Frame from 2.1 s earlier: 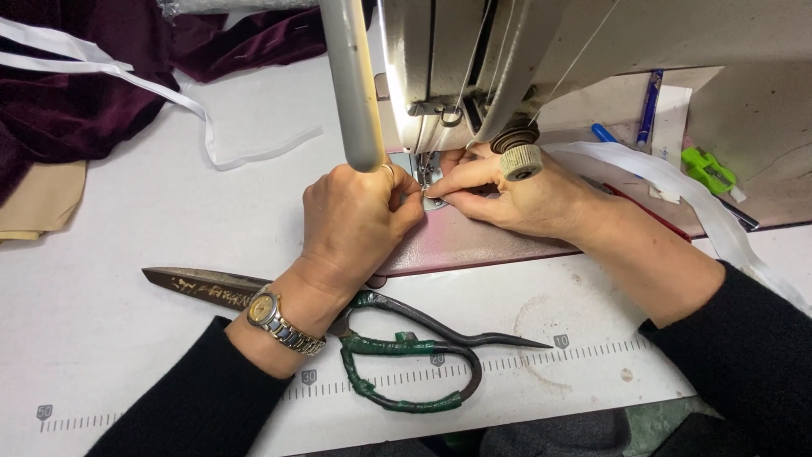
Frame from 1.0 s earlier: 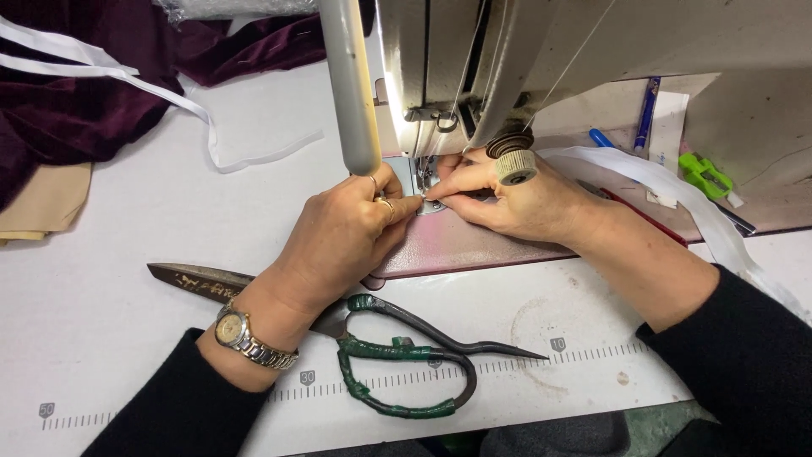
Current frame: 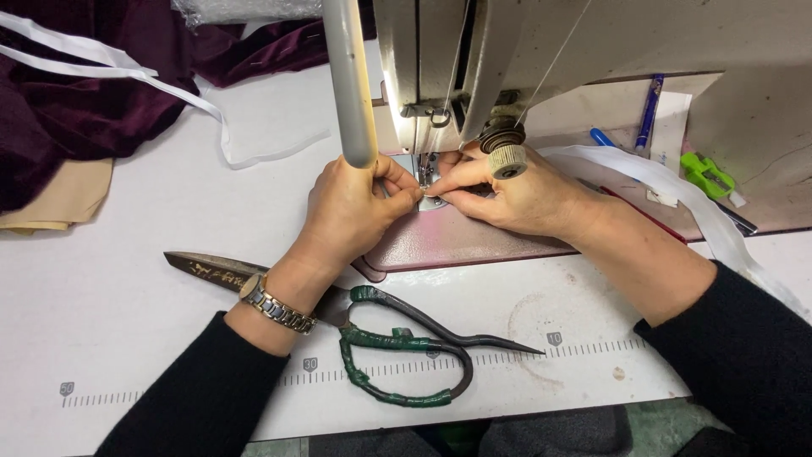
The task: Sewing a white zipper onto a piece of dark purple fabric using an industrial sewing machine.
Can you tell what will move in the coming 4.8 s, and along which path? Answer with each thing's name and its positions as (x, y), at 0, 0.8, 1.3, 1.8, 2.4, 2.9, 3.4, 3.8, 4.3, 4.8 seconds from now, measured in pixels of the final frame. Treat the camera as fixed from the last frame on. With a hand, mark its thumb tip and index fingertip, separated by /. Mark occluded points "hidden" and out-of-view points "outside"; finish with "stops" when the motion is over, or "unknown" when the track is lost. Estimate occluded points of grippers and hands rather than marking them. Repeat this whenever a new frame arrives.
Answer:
right hand: (446, 198)/(429, 197) (448, 200)/(433, 199) (449, 197)/(439, 200) (442, 197)/(433, 195) (440, 189)/(439, 194) (438, 190)/(438, 194) (438, 191)/(438, 196) (445, 194)/(439, 191) (446, 200)/(445, 191) (443, 201)/(446, 190)

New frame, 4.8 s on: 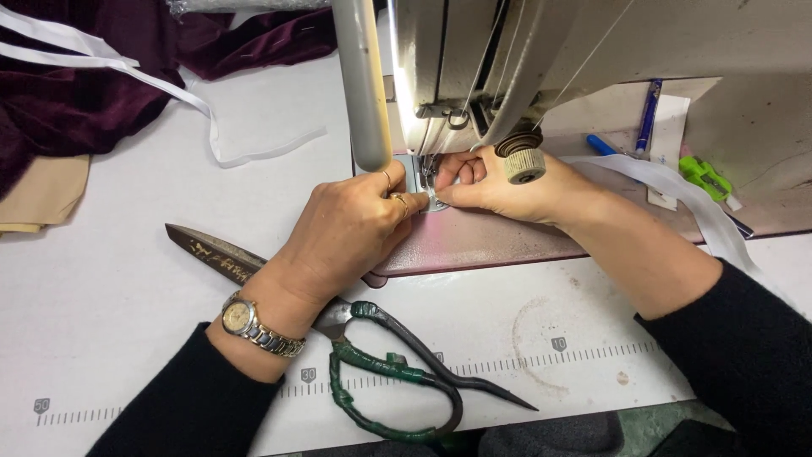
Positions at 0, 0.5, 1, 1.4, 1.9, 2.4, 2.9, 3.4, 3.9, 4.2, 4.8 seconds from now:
left hand: (406, 207)/(418, 204) (407, 208)/(412, 207) (410, 202)/(409, 210) (407, 204)/(414, 205) (406, 204)/(413, 206) (406, 206)/(415, 205) (399, 205)/(415, 203) (397, 203)/(394, 209) (403, 209)/(414, 206) stops
right hand: (441, 202)/(444, 191) (440, 198)/(440, 187) (441, 203)/(442, 192) (441, 198)/(439, 190) (438, 197)/(442, 191) (440, 197)/(440, 191) (451, 194)/(433, 192) (454, 199)/(432, 201) (455, 200)/(433, 200) stops

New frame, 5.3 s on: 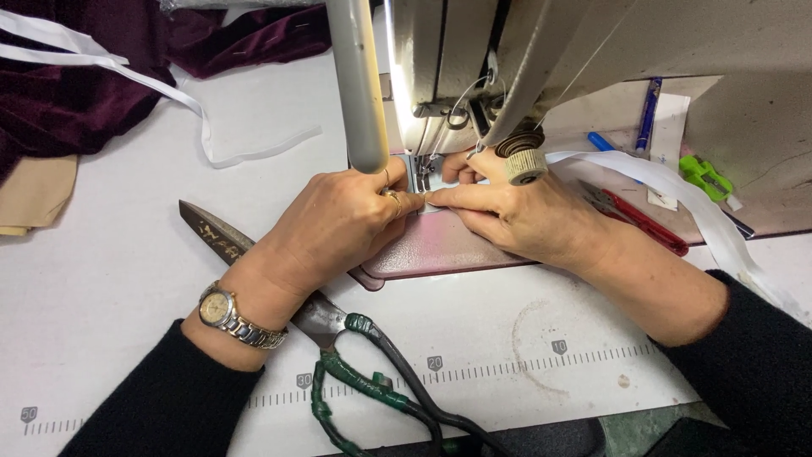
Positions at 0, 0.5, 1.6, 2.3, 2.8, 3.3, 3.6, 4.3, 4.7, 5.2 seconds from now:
left hand: (403, 214)/(413, 208) (401, 216)/(411, 207) (397, 214)/(407, 208) (401, 214)/(415, 205) (402, 213)/(413, 202) (395, 211)/(407, 205) (396, 211)/(409, 203) (399, 213)/(415, 200) (400, 207)/(415, 189) (397, 208)/(408, 194)
right hand: (459, 204)/(437, 202) (458, 204)/(436, 202) (452, 208)/(438, 209) (453, 207)/(439, 207) (455, 204)/(439, 202) (459, 211)/(444, 208) (466, 216)/(444, 212) outside outside (466, 200)/(440, 198)

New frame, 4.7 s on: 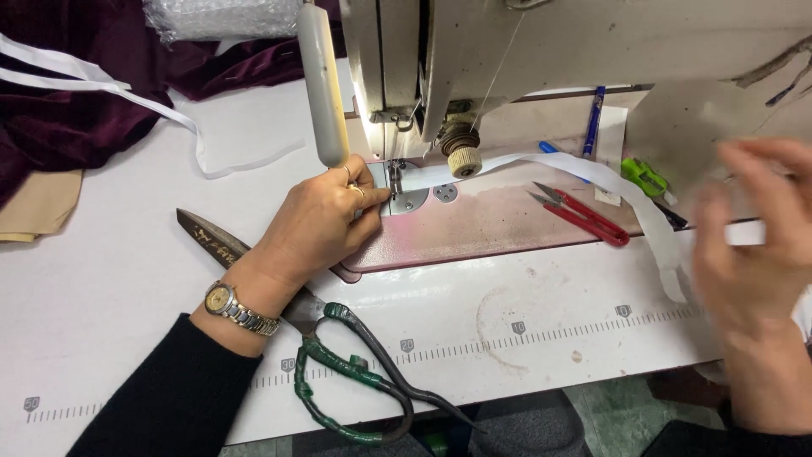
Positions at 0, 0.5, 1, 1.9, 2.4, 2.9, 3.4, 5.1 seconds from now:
right hand: (722, 184)/(720, 148) (432, 200)/(410, 200) (427, 199)/(409, 200) (429, 199)/(408, 197) (429, 198)/(406, 195) (431, 197)/(406, 196) (785, 201)/(796, 162) (757, 204)/(786, 161)

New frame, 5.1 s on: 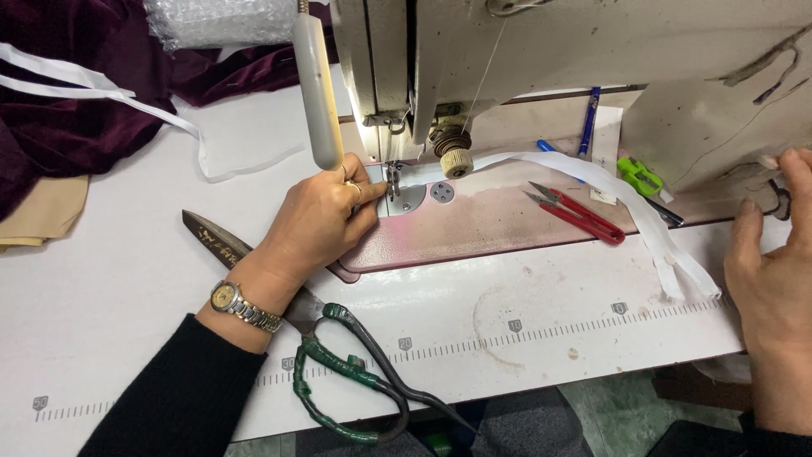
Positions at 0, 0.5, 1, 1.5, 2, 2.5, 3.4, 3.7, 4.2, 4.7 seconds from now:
sewing machine reverse lever: (770, 163) (769, 161) (768, 160) (779, 160) (775, 160) (773, 159) (736, 185) stops

